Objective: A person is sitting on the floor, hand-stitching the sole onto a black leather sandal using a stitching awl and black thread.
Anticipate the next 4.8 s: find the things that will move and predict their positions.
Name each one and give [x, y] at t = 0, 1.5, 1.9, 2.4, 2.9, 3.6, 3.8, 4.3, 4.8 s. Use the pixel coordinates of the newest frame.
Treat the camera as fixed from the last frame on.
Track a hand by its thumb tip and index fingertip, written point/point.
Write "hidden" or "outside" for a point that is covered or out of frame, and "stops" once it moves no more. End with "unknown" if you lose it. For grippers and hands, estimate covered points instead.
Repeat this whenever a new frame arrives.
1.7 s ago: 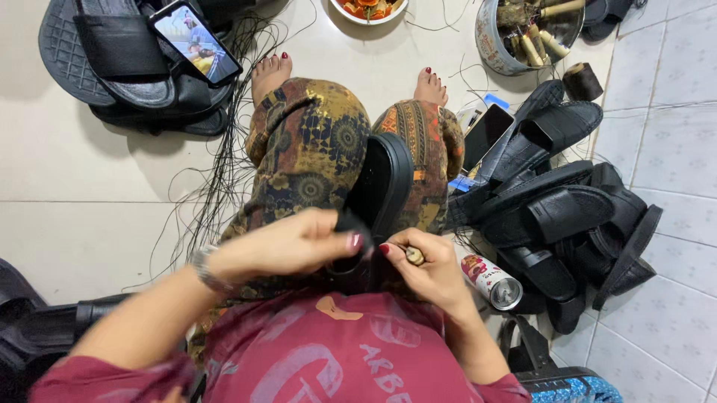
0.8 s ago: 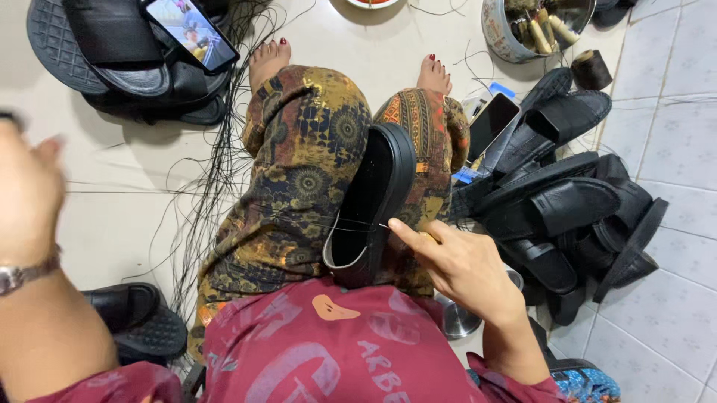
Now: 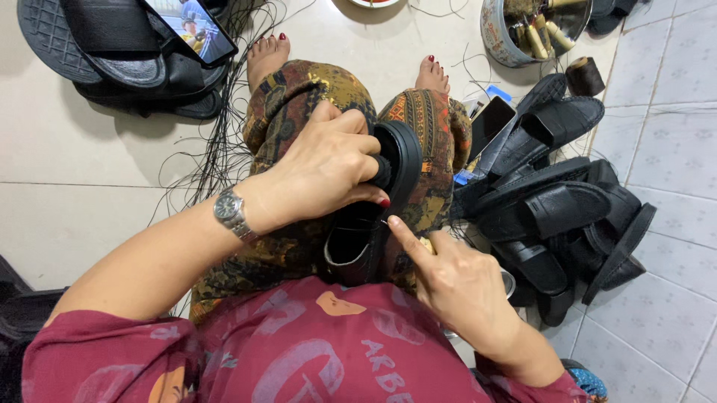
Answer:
wooden-handled stitching awl: [423, 243] [438, 262] [456, 254] [493, 264] [435, 254] [432, 238] [431, 233] [430, 238] [406, 231]
black stitching thread: [354, 228] [376, 230] [398, 231] [353, 215] [354, 222] [350, 214] [349, 212] [357, 225] [362, 224]
left hand: [386, 206]/[353, 178] [355, 232]/[361, 213] [373, 229]/[374, 197] [256, 191]/[239, 192] [324, 233]/[331, 218] [318, 239]/[337, 248] [72, 122]/[78, 128] [382, 202]/[344, 183] [371, 237]/[341, 213]
right hand: [424, 269]/[393, 220] [414, 265]/[411, 244] [423, 257]/[427, 261] [497, 236]/[488, 236] [416, 237]/[423, 211] [394, 345]/[365, 334] [428, 256]/[405, 223] [427, 260]/[398, 215] [400, 244]/[399, 220]

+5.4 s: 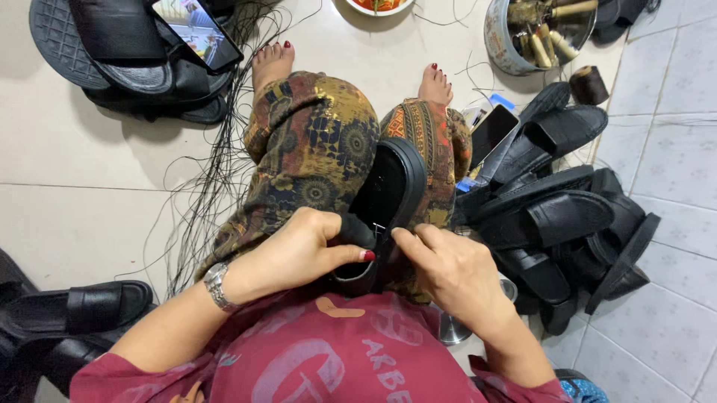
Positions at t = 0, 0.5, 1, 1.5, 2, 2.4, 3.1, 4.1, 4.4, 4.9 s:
wooden-handled stitching awl: [401, 235] [441, 268] [442, 271] [446, 265] [450, 276] [622, 288] [432, 254] [439, 255] [412, 239] [411, 232]
black stitching thread: [374, 237] [396, 247] [396, 247] [398, 253] [373, 234] [364, 229] [395, 228] [372, 229] [366, 229] [367, 224]
left hand: [367, 257]/[371, 245] [380, 242]/[384, 209] [380, 244]/[387, 202] [383, 242]/[391, 202] [356, 242]/[354, 235] [162, 155]/[134, 139] [383, 200]/[393, 219] [399, 211]/[360, 190] [402, 212]/[361, 183] [353, 274]/[369, 256]
right hand: [417, 250]/[398, 237] [408, 274]/[407, 267] [407, 286]/[409, 276] [406, 277]/[412, 272] [434, 279]/[416, 269] [577, 288]/[591, 288] [402, 236]/[403, 244] [439, 279]/[408, 226] [408, 252]/[398, 228] [416, 245]/[410, 230]

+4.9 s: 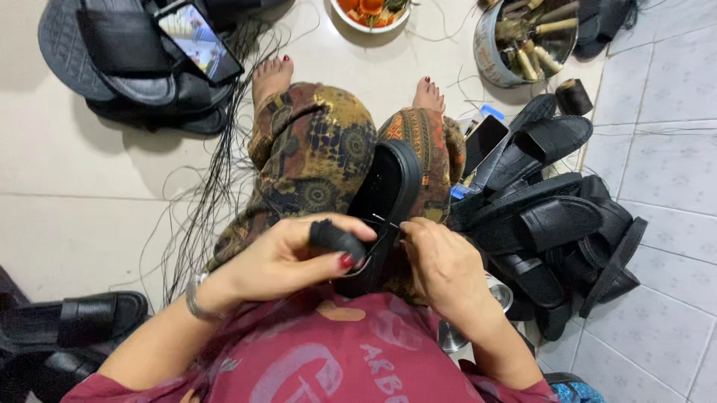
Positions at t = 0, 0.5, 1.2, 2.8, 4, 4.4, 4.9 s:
wooden-handled stitching awl: [403, 228] [405, 231] [440, 267] [468, 270] [669, 302] [432, 246] [442, 200]
black stitching thread: [361, 219] [350, 215] [391, 232] [372, 222] [362, 217] [390, 231] [398, 230]
left hand: [348, 267]/[363, 250] [345, 256]/[366, 245] [376, 238]/[377, 199] [379, 234]/[375, 189] [186, 154]/[167, 131] [369, 219]/[350, 234] [361, 245]/[350, 238]
right hand: [408, 241]/[403, 226] [400, 243]/[401, 227] [410, 275]/[414, 267] [444, 294]/[442, 290] [683, 266]/[692, 285] [401, 233]/[402, 235] [409, 191]/[439, 150]

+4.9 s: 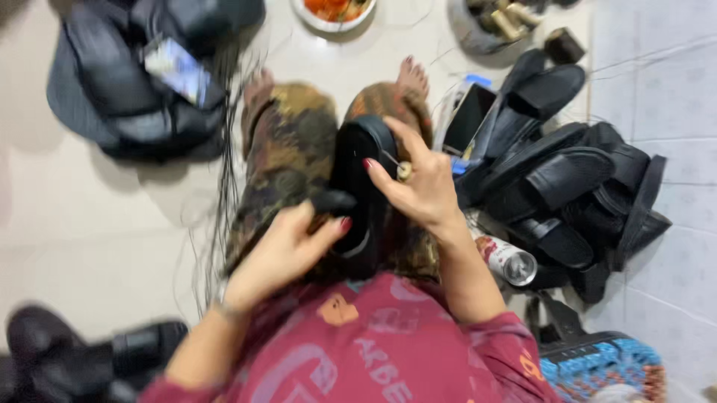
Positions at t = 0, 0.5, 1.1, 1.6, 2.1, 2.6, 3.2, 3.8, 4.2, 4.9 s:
black leather sandal: [363, 196] [378, 205] [381, 203] [355, 202] [344, 199] [350, 198] [350, 191] stops
wooden-handled stitching awl: [403, 170] [468, 177] [468, 177] [421, 219] [406, 206] [414, 210] [384, 204] [382, 202] [435, 229] [450, 208]
black stitching thread: [375, 210] [384, 209] [384, 209] [366, 205] [338, 209] [341, 207] [346, 202] [350, 198] [375, 206] [394, 208]
left hand: [338, 230]/[329, 225] [350, 268]/[325, 208] [321, 255]/[299, 239] [334, 228]/[326, 217] [56, 184]/[49, 174] [364, 173]/[322, 162] [354, 203]/[325, 185] [338, 213]/[328, 217] [350, 214]/[344, 166] [350, 201]/[346, 179]
right hand: [370, 168]/[388, 124] [434, 175]/[443, 141] [435, 173]/[447, 130] [385, 219]/[390, 195] [409, 219]/[376, 196] [410, 227]/[378, 193] [380, 225]/[375, 205] [390, 214]/[381, 200] [406, 233]/[406, 228] [422, 219]/[428, 224]

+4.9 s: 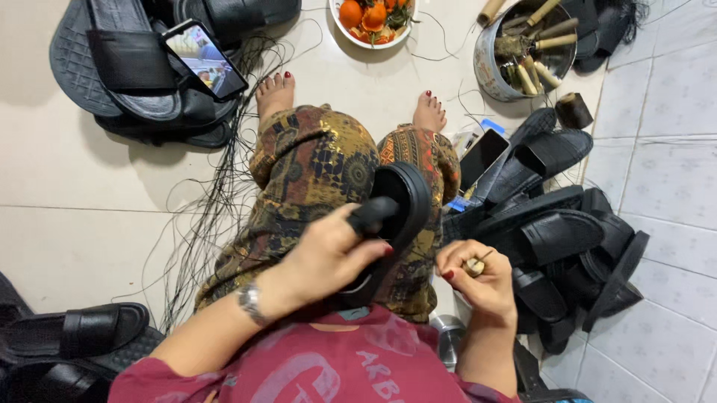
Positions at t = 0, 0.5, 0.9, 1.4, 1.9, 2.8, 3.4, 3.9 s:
wooden-handled stitching awl: [475, 265] [477, 261] [524, 294] [438, 266] [437, 277] [446, 259] [421, 256] [417, 246]
black stitching thread: [420, 255] [379, 244] [373, 239] [377, 241] [378, 241] [379, 242] [378, 237] [378, 234]
left hand: [379, 241]/[380, 218] [354, 239]/[352, 229] [285, 210]/[270, 214] [367, 251]/[335, 250] [371, 215]/[384, 231] [407, 225]/[364, 203] [376, 256]/[360, 239] [368, 250]/[373, 242]
right hand: [445, 270]/[447, 275] [448, 264]/[442, 253] [543, 275]/[550, 267] [412, 254]/[419, 238] [400, 268]/[395, 268] [443, 275]/[412, 233] [414, 270]/[421, 244] [421, 257]/[417, 242]

